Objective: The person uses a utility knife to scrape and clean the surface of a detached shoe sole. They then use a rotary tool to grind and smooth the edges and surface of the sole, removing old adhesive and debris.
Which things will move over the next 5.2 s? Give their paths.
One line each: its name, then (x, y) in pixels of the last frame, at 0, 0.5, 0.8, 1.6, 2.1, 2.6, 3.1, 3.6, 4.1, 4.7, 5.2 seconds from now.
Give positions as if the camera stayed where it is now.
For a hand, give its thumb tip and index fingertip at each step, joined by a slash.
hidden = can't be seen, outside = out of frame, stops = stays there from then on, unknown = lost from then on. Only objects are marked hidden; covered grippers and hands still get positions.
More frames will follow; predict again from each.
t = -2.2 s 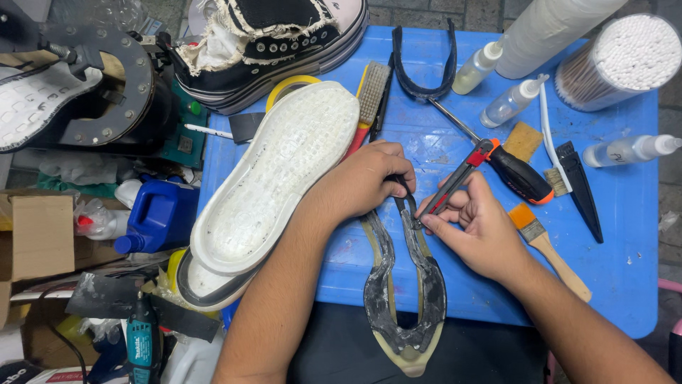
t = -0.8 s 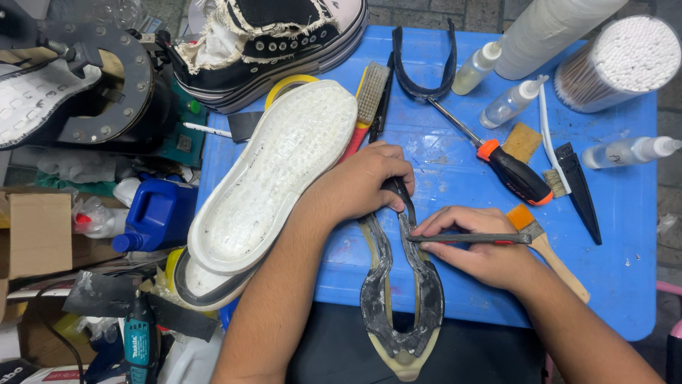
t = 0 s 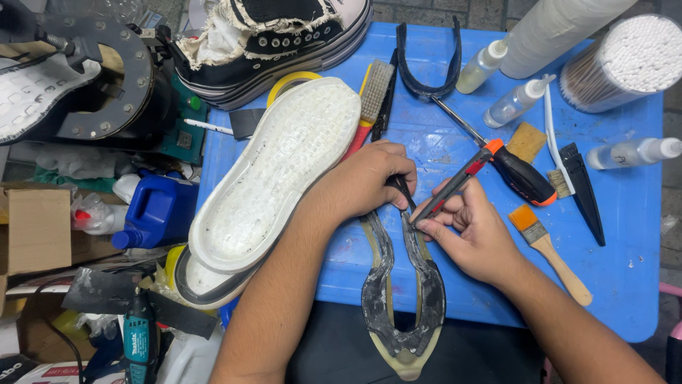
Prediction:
red and grey utility knife: (453, 185) (448, 198) (474, 190) (468, 184) (464, 184) (467, 186) (461, 190) (461, 185) (455, 193) stops
right hand: (424, 224)/(435, 195) (425, 234)/(433, 206) (453, 209)/(456, 187) (439, 212)/(451, 184) (434, 213)/(449, 186) (435, 220)/(448, 191) (432, 226)/(443, 197) (430, 226)/(438, 199) (431, 228)/(437, 198) stops

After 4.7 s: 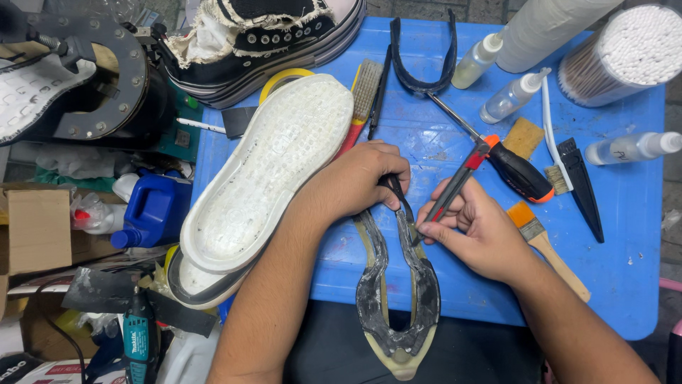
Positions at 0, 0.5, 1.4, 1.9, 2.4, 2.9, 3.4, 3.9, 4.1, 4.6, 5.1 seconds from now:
red and grey utility knife: (453, 190) (451, 192) (452, 198) (455, 196) (451, 199) (481, 224) (500, 308) (478, 293) (452, 263) (435, 261) (433, 254)
left hand: (395, 212)/(398, 191) (396, 212)/(400, 191) (395, 212)/(399, 192) (395, 211)/(399, 191) (394, 210)/(399, 191) (397, 209)/(406, 184) (389, 245)/(420, 225) (394, 230)/(420, 204) (398, 218)/(418, 199) (393, 216)/(413, 193) (394, 214)/(413, 193)
right hand: (429, 228)/(435, 197) (428, 230)/(430, 199) (433, 234)/(436, 205) (432, 238)/(435, 208) (433, 243)/(433, 214) (445, 254)/(460, 235) (448, 295)/(439, 274) (483, 271)/(459, 262) (454, 269)/(439, 243) (434, 265)/(421, 248) (433, 259)/(424, 250)

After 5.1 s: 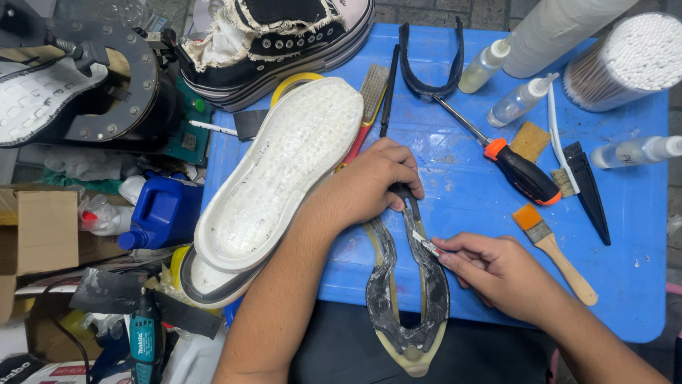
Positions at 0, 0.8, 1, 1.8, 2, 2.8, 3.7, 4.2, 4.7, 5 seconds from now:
black cut-out shoe sole: (406, 262) (404, 261) (404, 261) (403, 261) (406, 263) (402, 262) (405, 259) (405, 241) stops
red and grey utility knife: (439, 254) (437, 246) (437, 254) (455, 236) (456, 231) (425, 215) (445, 218) (471, 182) (456, 186) (478, 201)
teal Makita rotary tool: (144, 336) (144, 336) (144, 336) (144, 336) (144, 336) (144, 336) (144, 336) (144, 336) (146, 291) (156, 289)
left hand: (401, 214)/(421, 193) (399, 204)/(418, 190) (400, 205)/(419, 191) (399, 203)/(423, 183) (405, 197)/(431, 187) (406, 212)/(426, 188) (404, 194)/(423, 173) (201, 295)/(227, 272) (172, 292)/(137, 281) (176, 296)/(138, 282)
right hand: (440, 259)/(430, 250) (436, 252)/(426, 243) (437, 257)/(426, 249) (452, 245)/(442, 227) (450, 240)/(445, 222) (440, 224)/(424, 208) (450, 226)/(443, 211) (468, 187)/(477, 175) (452, 197)/(463, 176) (476, 214)/(487, 193)

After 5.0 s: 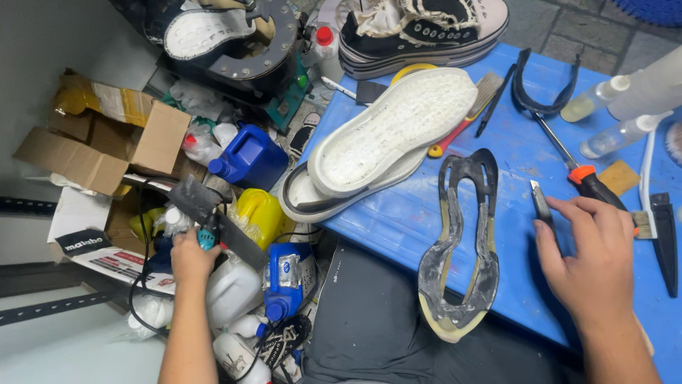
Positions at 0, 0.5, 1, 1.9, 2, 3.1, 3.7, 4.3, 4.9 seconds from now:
black cut-out shoe sole: (462, 244) (462, 244) (462, 244) (462, 244) (462, 244) (468, 263) (451, 248) (446, 251) (445, 251)
teal Makita rotary tool: (206, 237) (304, 297) (444, 334) (642, 266) (655, 285) (621, 273) (590, 282) (557, 270) (549, 278)
left hand: (220, 248)/(193, 225) (301, 303)/(316, 251) (446, 322)/(506, 329) (579, 367)/(566, 289) (567, 356)/(563, 306) (484, 213)/(477, 168) (490, 197)/(481, 183) (488, 201)/(478, 189) (485, 199)/(476, 188)
right hand: (537, 229)/(554, 209) (516, 291)/(526, 265) (542, 276)/(523, 241) outside/(658, 232) outside/(647, 241) (607, 299)/(616, 244) (579, 306)/(573, 243) (544, 294)/(543, 229) (539, 299)/(532, 237)

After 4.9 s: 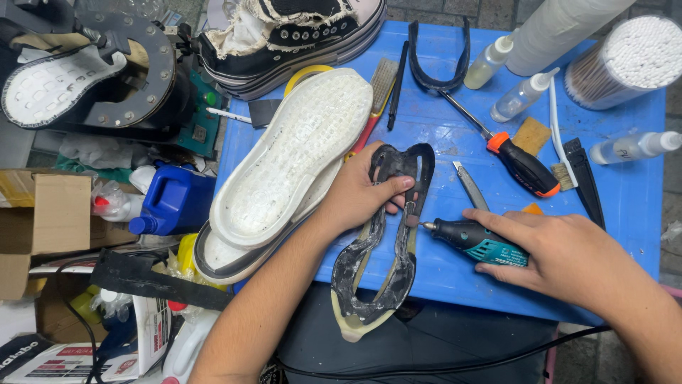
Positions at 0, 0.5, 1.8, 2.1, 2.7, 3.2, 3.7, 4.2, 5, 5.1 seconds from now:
teal Makita rotary tool: (486, 244) (484, 245) (483, 239) (482, 239) (477, 247) (509, 268) (485, 243) (479, 243) (474, 252) (474, 246)
right hand: (478, 270)/(463, 209) (478, 271)/(461, 211) (482, 266)/(466, 206) (480, 265)/(467, 205) (477, 270)/(464, 212) (492, 302)/(478, 245) (472, 269)/(468, 207) (465, 271)/(460, 210) stops

